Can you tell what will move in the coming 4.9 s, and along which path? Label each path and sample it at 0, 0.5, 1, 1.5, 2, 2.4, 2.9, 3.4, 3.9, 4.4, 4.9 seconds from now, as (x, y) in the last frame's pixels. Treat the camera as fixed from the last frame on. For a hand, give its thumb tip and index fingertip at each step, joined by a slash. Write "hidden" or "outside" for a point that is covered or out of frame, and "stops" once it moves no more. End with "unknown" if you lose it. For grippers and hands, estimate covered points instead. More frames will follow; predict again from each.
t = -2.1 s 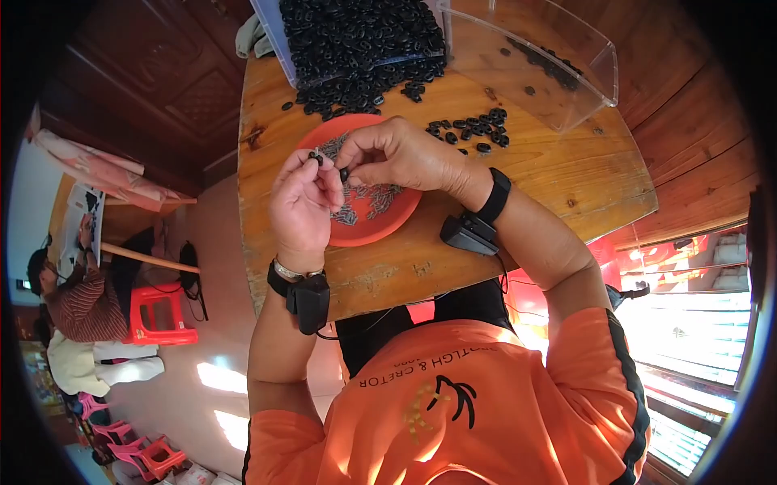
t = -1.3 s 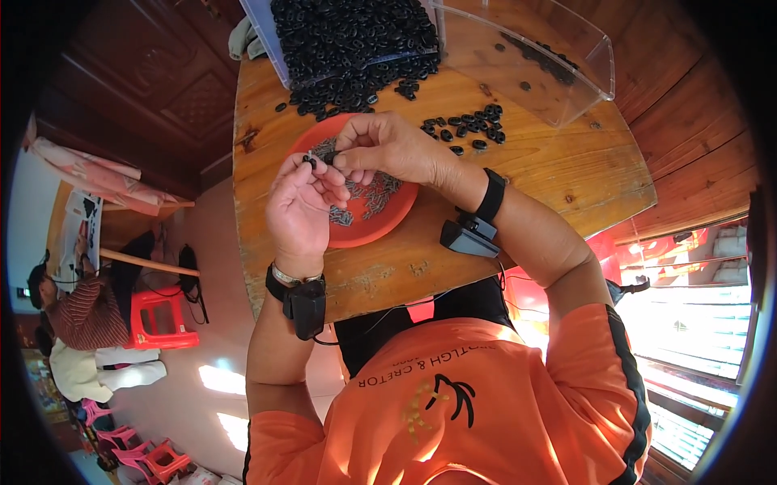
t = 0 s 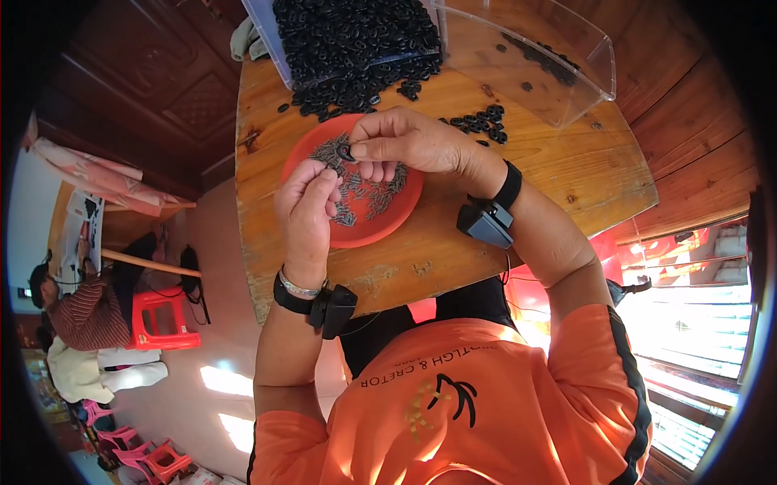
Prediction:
black oval plastic cord-lock shell: (346, 152) (345, 154) (343, 161) (338, 159) (333, 158) (339, 163) (336, 161) stops
right hand: (353, 150)/(356, 163) (353, 157)/(357, 165) (352, 167)/(357, 166) (348, 162)/(338, 151) (343, 167)/(336, 155) (348, 163)/(338, 157) (344, 161)/(333, 155) (344, 174)/(327, 157) (344, 158)/(333, 157) (344, 171)/(333, 160) (344, 178)/(328, 158)

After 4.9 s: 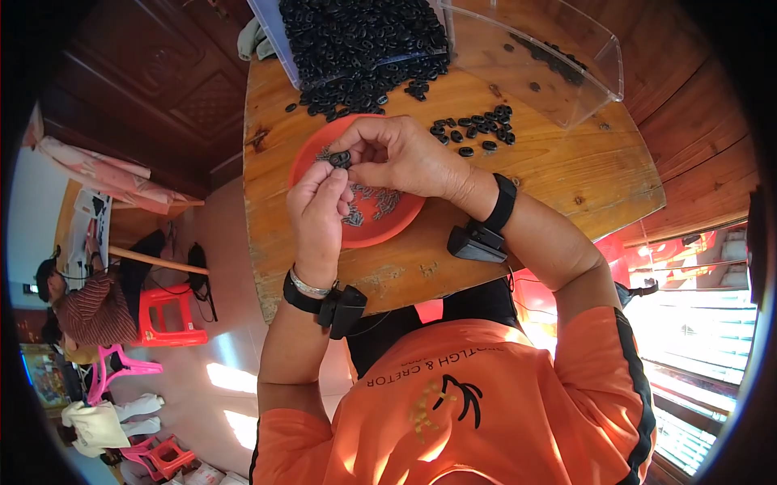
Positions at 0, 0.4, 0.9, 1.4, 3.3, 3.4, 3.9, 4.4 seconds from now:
left hand: (339, 170)/(348, 179) (345, 168)/(343, 165) (334, 169)/(344, 174) (340, 171)/(348, 177) (343, 175)/(332, 157) (342, 175)/(332, 157) (336, 172)/(342, 177) (341, 175)/(344, 184)
right hand: (351, 178)/(336, 157) (356, 174)/(337, 152) (362, 183)/(332, 162) (368, 184)/(339, 167) (356, 178)/(332, 155) (355, 179)/(334, 156) (363, 181)/(334, 164) (363, 185)/(333, 164)

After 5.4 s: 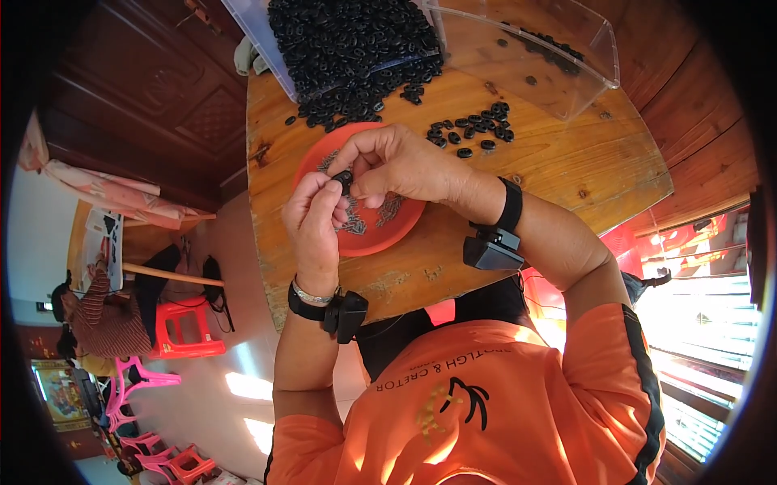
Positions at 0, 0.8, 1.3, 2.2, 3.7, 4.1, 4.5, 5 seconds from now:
small black plastic cord-lock insert: (341, 183) (341, 175) (339, 177) (334, 174) (438, 16) hidden hidden hidden
black oval plastic cord-lock shell: (342, 179) (340, 165) (338, 168) (334, 170) (439, 14) hidden hidden hidden
left hand: (331, 182)/(339, 191) (345, 184)/(326, 162) (338, 186)/(322, 164) (335, 185)/(321, 168) (355, 181)/(341, 162) (358, 183)/(355, 174) (361, 184)/(360, 182) (362, 184)/(361, 184)
right hand: (355, 194)/(332, 177) (354, 176)/(334, 160) (351, 184)/(327, 164) (346, 185)/(326, 169) (459, 22)/(448, 7) (438, 76)/(432, 60) (444, 127)/(443, 122) (443, 124)/(441, 119)

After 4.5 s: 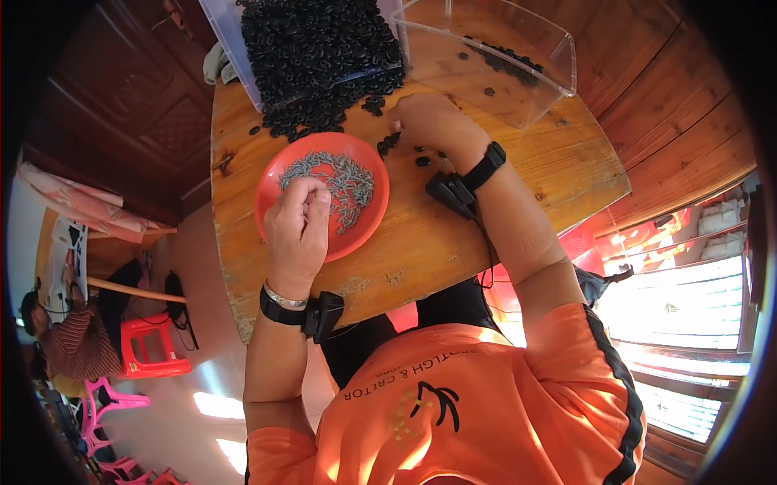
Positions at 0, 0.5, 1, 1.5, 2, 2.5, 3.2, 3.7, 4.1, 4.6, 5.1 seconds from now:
small black plastic cord-lock insert: hidden hidden (354, 141) (316, 185) (308, 189) (290, 182) (286, 182) (290, 181) (303, 183) (309, 185) (313, 189)
left hand: (323, 193)/(322, 190) (324, 192)/(323, 192) (317, 192)/(317, 193) (315, 191)/(320, 194) (308, 192)/(316, 197) (291, 185)/(301, 190) (288, 186)/(297, 177) (290, 184)/(299, 187) (302, 188)/(311, 192) (309, 192)/(309, 195) (312, 195)/(312, 197)
right hand: (404, 138)/(402, 133) (402, 135)/(401, 130) (368, 143)/(364, 135) (326, 186)/(315, 179) (314, 182)/(305, 171) (339, 195)/(330, 186) (331, 220)/(327, 210) (321, 183)/(322, 179) (323, 188)/(320, 181) (327, 180)/(319, 172) (333, 184)/(323, 177)

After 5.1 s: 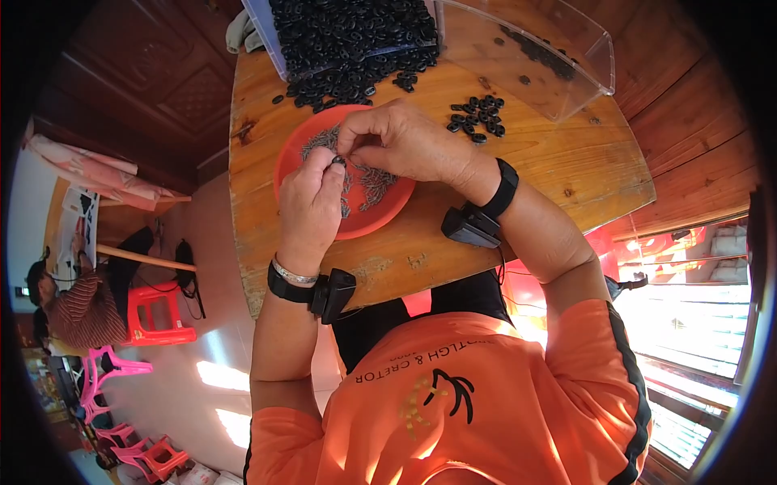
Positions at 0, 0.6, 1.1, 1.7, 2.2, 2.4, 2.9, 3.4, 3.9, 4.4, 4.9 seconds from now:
small black plastic cord-lock insert: (338, 161) (337, 162) (339, 165) (338, 162) (318, 155) (324, 152) (325, 154) (328, 155) (319, 151) stops
black oval plastic cord-lock shell: hidden hidden hidden hidden (416, 120) (416, 120) (414, 116) (397, 106) (339, 151) stops
left hand: (337, 168)/(336, 170) (338, 168)/(337, 171) (341, 169)/(338, 173) (336, 169)/(341, 169) (321, 160)/(326, 164) (321, 159)/(327, 163) (325, 160)/(330, 163) (328, 161)/(335, 166) (311, 154)/(329, 160) stops
right hand: (359, 158)/(349, 150) (359, 160)/(349, 152) (359, 163)/(347, 154) (363, 158)/(351, 149) (464, 96)/(470, 87) (479, 114)/(489, 102) (418, 123)/(422, 110) (401, 117)/(397, 105) (351, 157)/(343, 146) (352, 168)/(340, 155) (348, 166)/(337, 149)

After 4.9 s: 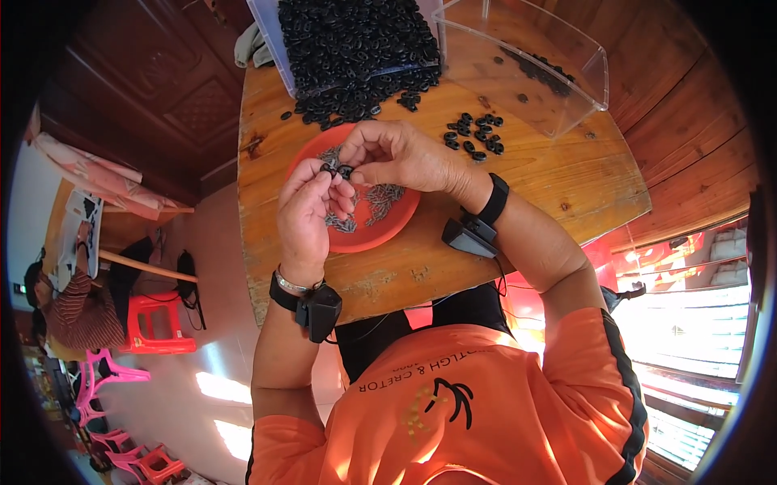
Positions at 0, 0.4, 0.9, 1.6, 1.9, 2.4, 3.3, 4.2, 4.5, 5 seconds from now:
small black plastic cord-lock insert: (328, 170) (338, 170) (339, 171) (338, 173) (334, 172) (336, 169) (339, 175) hidden hidden (395, 68)
black oval plastic cord-lock shell: (345, 171) (347, 151) (346, 155) (340, 167) (337, 165) (339, 165) (344, 173) hidden hidden (400, 65)
right hand: (356, 182)/(346, 166) (355, 159)/(351, 147) (355, 163)/(350, 152) (351, 175)/(344, 161) (346, 184)/(339, 160) (346, 180)/(332, 161) (350, 190)/(337, 165) (347, 194)/(336, 172) (348, 193)/(338, 176) (416, 90)/(405, 78)

